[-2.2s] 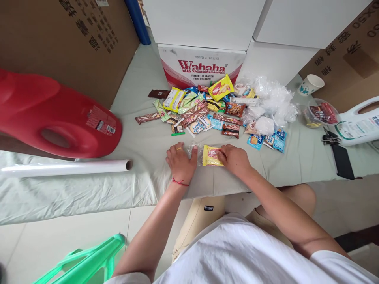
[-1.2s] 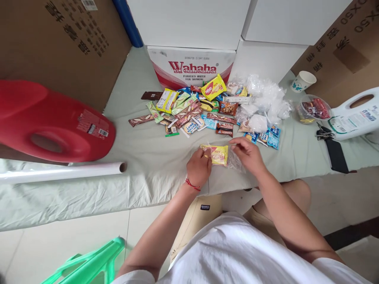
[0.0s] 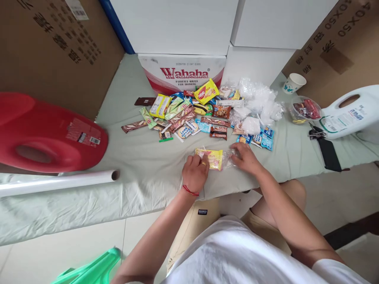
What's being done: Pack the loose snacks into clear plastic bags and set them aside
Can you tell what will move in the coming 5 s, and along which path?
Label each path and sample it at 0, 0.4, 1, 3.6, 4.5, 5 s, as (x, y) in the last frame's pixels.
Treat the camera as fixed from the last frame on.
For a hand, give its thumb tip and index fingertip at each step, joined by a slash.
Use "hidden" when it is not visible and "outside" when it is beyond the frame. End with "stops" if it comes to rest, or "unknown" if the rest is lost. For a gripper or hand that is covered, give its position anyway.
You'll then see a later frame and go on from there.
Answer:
yellow and pink snack bundle in clear wrap: (210, 159) (211, 159) (208, 157) (311, 97) (305, 103) (305, 103)
clear plastic sheet: (251, 125) (251, 125) (251, 125) (251, 125) (251, 124) (243, 137)
left hand: (207, 159)/(207, 155) (210, 160)/(215, 153) (204, 169)/(210, 156) (233, 143)/(237, 147) (228, 151)/(222, 152) (234, 148)/(231, 135)
right hand: (232, 155)/(231, 150) (231, 157)/(234, 159) (212, 160)/(205, 154) (314, 92)/(316, 97) (255, 131)/(254, 125) (249, 140)/(255, 146)

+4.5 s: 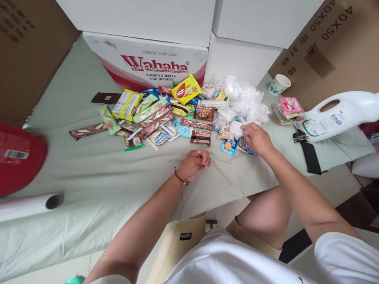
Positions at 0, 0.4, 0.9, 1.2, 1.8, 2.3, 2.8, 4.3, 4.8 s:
clear plastic sheet: (236, 129) (227, 147) (218, 161) (207, 151) (218, 160) (208, 150) (207, 152) (209, 154) (214, 165)
crumpled clear plastic bag: hidden (231, 138) (221, 154) (253, 147) (243, 123) stops
left hand: (210, 163)/(202, 165) (217, 161)/(213, 144) (220, 161)/(215, 159) (206, 149)/(203, 150) (217, 162)/(212, 162) (198, 145)/(192, 145) (200, 146)/(196, 146) (209, 156)/(207, 149) (200, 145)/(195, 146)
right hand: (241, 137)/(240, 130) (234, 150)/(240, 155) (219, 163)/(226, 165) (255, 149)/(261, 156) (221, 155)/(225, 155) (226, 163)/(228, 164) (211, 164)/(214, 158) (218, 159)/(218, 159) (237, 160)/(240, 160)

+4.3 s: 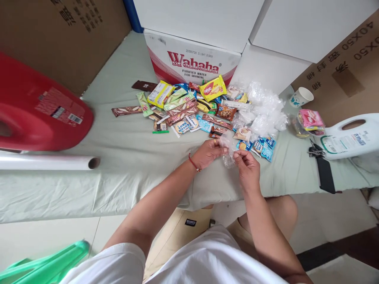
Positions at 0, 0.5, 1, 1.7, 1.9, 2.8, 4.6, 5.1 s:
clear plastic sheet: (228, 148) (231, 158) (237, 170) (221, 158) (234, 160) (192, 178) (211, 171) (212, 174)
left hand: (229, 149)/(226, 144) (222, 138)/(215, 139) (223, 146)/(215, 150) (223, 149)/(225, 149) (223, 146)/(223, 148) (182, 188)/(172, 174) (195, 155)/(195, 142) (193, 153)/(194, 142)
right hand: (235, 154)/(234, 155) (254, 157)/(255, 159) (267, 156)/(267, 156) (224, 157)/(224, 155) (248, 155)/(248, 156) (203, 168)/(202, 168) (242, 136)/(243, 143) (247, 184)/(247, 185)

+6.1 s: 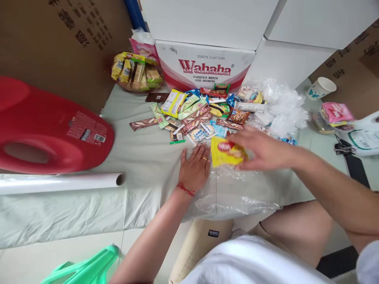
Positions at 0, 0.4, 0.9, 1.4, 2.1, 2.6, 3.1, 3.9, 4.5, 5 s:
clear plastic sheet: (235, 183) (232, 183) (233, 178) (230, 180) (226, 178) (233, 177) (234, 172) (227, 167) (220, 169) (239, 168)
yellow Nabati wafer packet: (229, 152) (226, 170) (226, 172) (226, 172) (226, 172) (226, 172) (226, 172) (226, 172) hidden hidden
yellow wafer packet with white label: (174, 103) (174, 103) (170, 107) (192, 111) (223, 169) (226, 166) (226, 166) (226, 166) (222, 166) (230, 164)
left hand: (209, 160)/(211, 148) (208, 158)/(210, 147) (209, 158)/(210, 148) (209, 159)/(211, 147) (206, 158)/(209, 146) (213, 215)/(215, 206) (206, 199)/(209, 179) (195, 167)/(192, 175) (200, 164)/(200, 165) (224, 163)/(226, 170)
right hand: (235, 165)/(225, 140) (229, 183)/(222, 159) (170, 106)/(163, 106) (193, 131)/(187, 101) (228, 182)/(222, 159) (264, 204)/(249, 196) (266, 178)/(260, 177) (241, 142)/(240, 130) (225, 172)/(219, 171) (227, 190)/(218, 183)

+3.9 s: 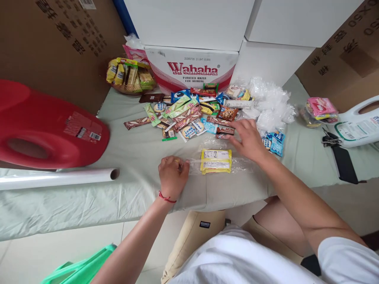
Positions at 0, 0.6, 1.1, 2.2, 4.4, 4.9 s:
yellow and pink snack bundle in clear wrap: (322, 107) (322, 107) (322, 107) (322, 107) (322, 107) (304, 84)
clear plastic sheet: (217, 161) (209, 163) (226, 161) (210, 157) (334, 107) (319, 82)
yellow wafer packet with white label: (216, 160) (212, 161) (221, 159) (210, 156) (334, 107) (319, 82)
clear plastic snack tub: (316, 115) (316, 115) (316, 115) (316, 115) (317, 115) (305, 92)
left hand: (186, 161)/(183, 169) (191, 159)/(191, 160) (212, 157)/(214, 163) (210, 174)/(217, 163) (193, 173)/(191, 168) unknown
right hand: (227, 136)/(227, 126) (213, 165)/(208, 165) (215, 182)/(208, 176) (213, 160)/(209, 162) (350, 109)/(336, 120) (314, 86)/(309, 88)

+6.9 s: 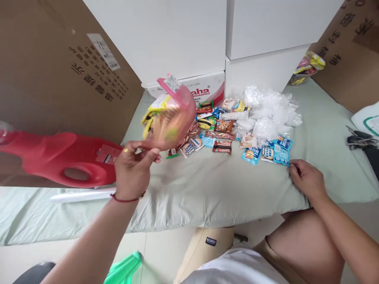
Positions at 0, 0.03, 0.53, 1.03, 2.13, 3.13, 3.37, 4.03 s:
pink translucent bowl: (172, 118) (174, 117) (186, 105) (279, 173) (327, 113) stops
bunch of yellow, green and pink snack packets: (164, 120) (169, 118) (194, 130) stops
folded clear plastic bag: (264, 129) (264, 129) (264, 129) hidden (265, 128) (234, 164) (238, 163) (232, 161)
left hand: (159, 147)/(148, 147) (162, 144)/(150, 143) (179, 137)/(177, 144) (245, 179)/(248, 186) (191, 190)/(194, 189) (232, 162)/(225, 161) (235, 168)/(228, 161) (232, 165)/(224, 162)
right hand: (291, 167)/(288, 164) (291, 167)/(288, 164) (293, 165)/(288, 163) (312, 237)/(303, 228) (270, 126)/(268, 124) (274, 141)/(278, 134) (242, 168)/(243, 157) (270, 146)/(270, 141)

